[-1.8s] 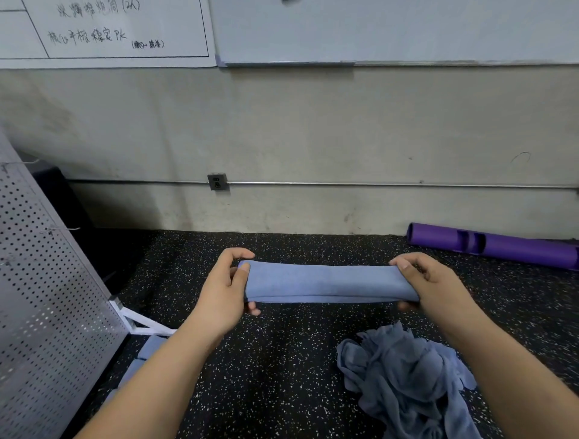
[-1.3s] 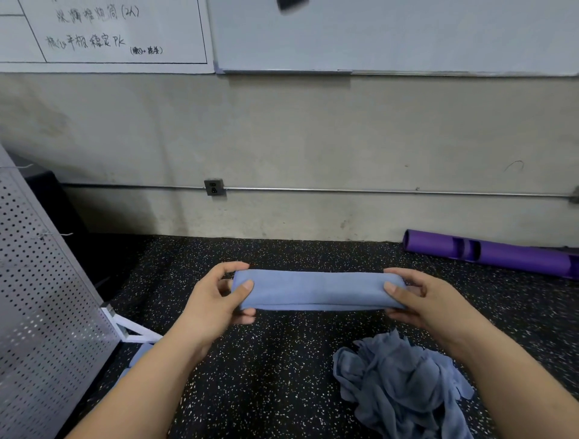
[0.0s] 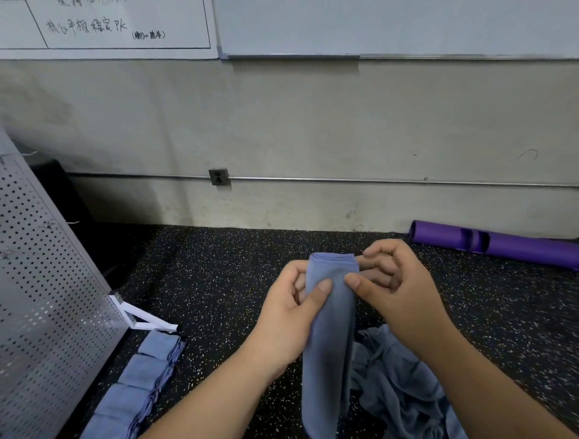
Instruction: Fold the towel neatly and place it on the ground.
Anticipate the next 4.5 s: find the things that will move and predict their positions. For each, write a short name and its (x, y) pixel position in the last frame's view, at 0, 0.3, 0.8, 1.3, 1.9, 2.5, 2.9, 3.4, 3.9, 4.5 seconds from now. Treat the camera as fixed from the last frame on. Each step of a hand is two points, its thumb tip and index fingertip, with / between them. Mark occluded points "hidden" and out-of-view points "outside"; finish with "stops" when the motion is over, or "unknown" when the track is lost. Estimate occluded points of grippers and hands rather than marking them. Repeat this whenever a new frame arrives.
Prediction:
blue towel: (328, 339) (327, 317) (314, 331) (337, 328) (329, 329) (319, 325) (332, 317) (318, 304) (300, 288) (241, 324)
left hand: (326, 284)/(325, 273) (318, 279)/(319, 262) (306, 266)/(312, 270) (328, 304)/(317, 254) (322, 319)/(313, 257) (315, 301)/(314, 284) (327, 313)/(305, 258) (319, 294)/(317, 256) (312, 303)/(285, 249) (214, 339)/(204, 299)
right hand: (354, 280)/(363, 258) (341, 280)/(342, 275) (322, 288)/(330, 248) (353, 261)/(367, 229) (340, 301)/(332, 270) (331, 303)/(324, 280) (348, 277)/(341, 262) (324, 299)/(325, 254) (319, 293)/(324, 275) (234, 335)/(230, 310)

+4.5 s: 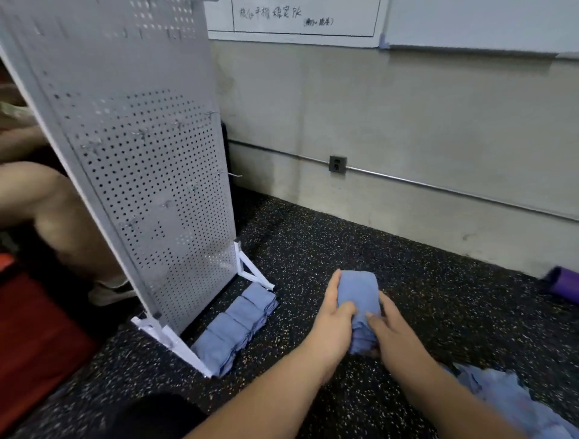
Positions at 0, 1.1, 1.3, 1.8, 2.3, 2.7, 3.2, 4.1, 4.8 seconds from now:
blue towel: (359, 306) (218, 341) (206, 345) (206, 349) (205, 344) stops
blue towel: hidden hidden hidden hidden hidden hidden (503, 421) (503, 421) (516, 416)
left hand: (350, 309)/(345, 271) (216, 357)/(202, 340) (208, 362)/(196, 348) (209, 367)/(199, 355) (232, 334)/(216, 324) (341, 352)/(326, 330) outside/(453, 405) (463, 433)/(447, 399) (489, 424)/(475, 387)
right hand: (368, 312)/(368, 289) (226, 342)/(218, 327) (217, 344)/(210, 331) (216, 347)/(211, 330) (247, 327)/(250, 308) (382, 386)/(390, 357) outside/(543, 432) outside/(545, 431) outside/(552, 429)

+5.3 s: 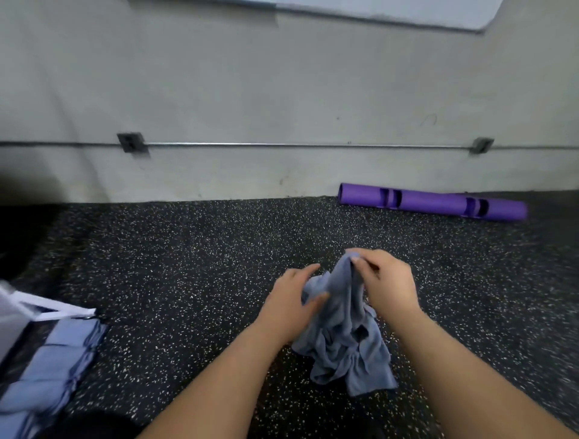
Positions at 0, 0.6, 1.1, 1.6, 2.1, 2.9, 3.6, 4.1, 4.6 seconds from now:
blue towel: (340, 303) (257, 341) (212, 289) (205, 259) (210, 258) (216, 281) (204, 273) (208, 260) (220, 275)
left hand: (327, 291)/(317, 261) (229, 250)/(245, 255) (153, 215)/(168, 238) (98, 192)/(120, 201) (138, 212)/(145, 231) (202, 234)/(194, 232) (168, 208)/(183, 218) (192, 230)/(195, 230) (175, 226)/(181, 230)
right hand: (356, 258)/(347, 253) (281, 284)/(283, 289) (252, 263)/(257, 268) (237, 228)/(241, 236) (244, 210)/(238, 223) (223, 220)/(208, 209) (207, 249)/(211, 248) (211, 242)/(200, 238) (229, 223)/(230, 223)

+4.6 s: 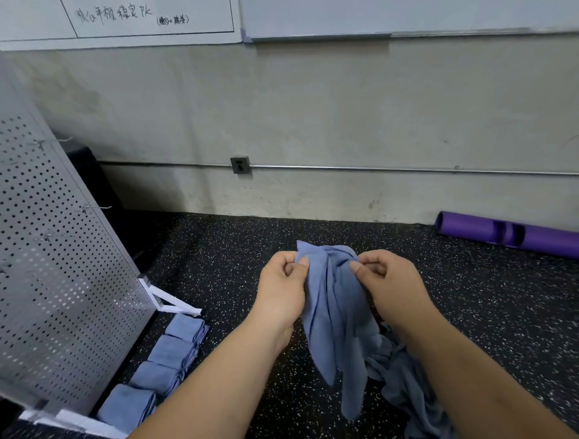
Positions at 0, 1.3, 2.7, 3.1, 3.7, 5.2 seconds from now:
blue towel: (337, 312) (330, 319) (339, 311) (339, 338) (332, 321) (336, 336)
left hand: (303, 260)/(307, 265) (326, 265)/(307, 254) (325, 266)/(337, 262) (334, 268)/(337, 267) stops
right hand: (354, 263)/(355, 263) (339, 291)/(339, 256) (353, 258)/(348, 259) (345, 263)/(350, 261) (342, 266)/(342, 256) (346, 275)/(348, 271)

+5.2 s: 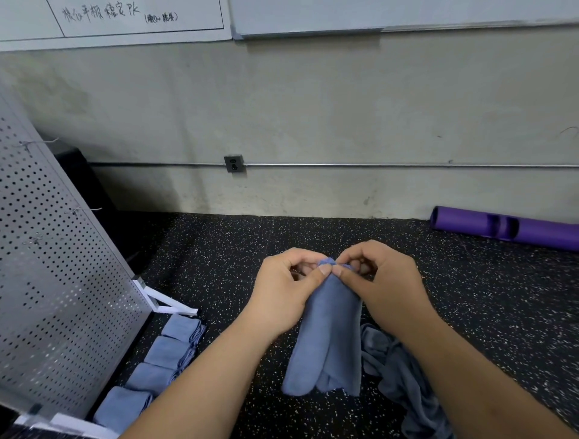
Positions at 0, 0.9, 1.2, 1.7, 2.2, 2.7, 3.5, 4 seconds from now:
blue towel: (327, 333) (304, 313) (308, 301) (295, 286) (304, 296) (308, 288) (330, 285) (334, 284)
left hand: (325, 269)/(328, 262) (283, 240)/(290, 243) (247, 229)/(256, 230) (212, 226)/(220, 227) (216, 228)/(222, 230) (222, 229)/(226, 228) (231, 234)/(236, 231) (240, 236)/(246, 231)
right hand: (336, 271)/(338, 267) (329, 298)/(339, 288) (349, 288)/(354, 273) (381, 279)/(386, 272) (393, 274)/(399, 278) (410, 265)/(409, 261) (428, 242)/(431, 236) (434, 242)/(439, 232)

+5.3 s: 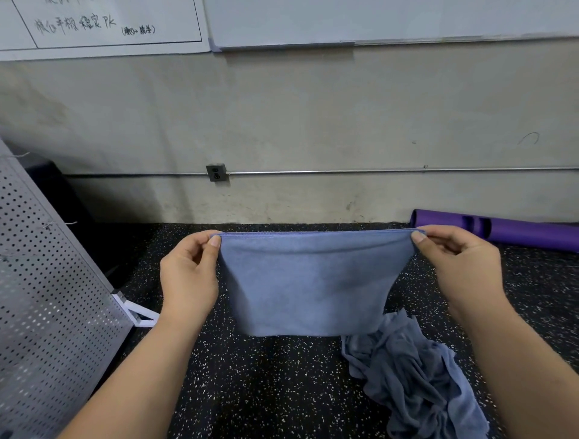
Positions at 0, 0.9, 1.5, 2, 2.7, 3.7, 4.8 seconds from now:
blue towel: (312, 282) (314, 290) (320, 291) (323, 268) (319, 296) (306, 327) (287, 307)
left hand: (215, 238)/(221, 236) (219, 241)/(224, 247) (224, 245)/(230, 246) (210, 230)/(213, 231) (228, 252)/(235, 256) (300, 274)/(303, 268) (274, 266)/(283, 256)
right hand: (415, 236)/(420, 231) (412, 238)/(411, 236) (416, 237)/(416, 232) (439, 219)/(438, 214) (398, 239)/(400, 242) (314, 272)/(313, 266) (328, 284)/(328, 270)

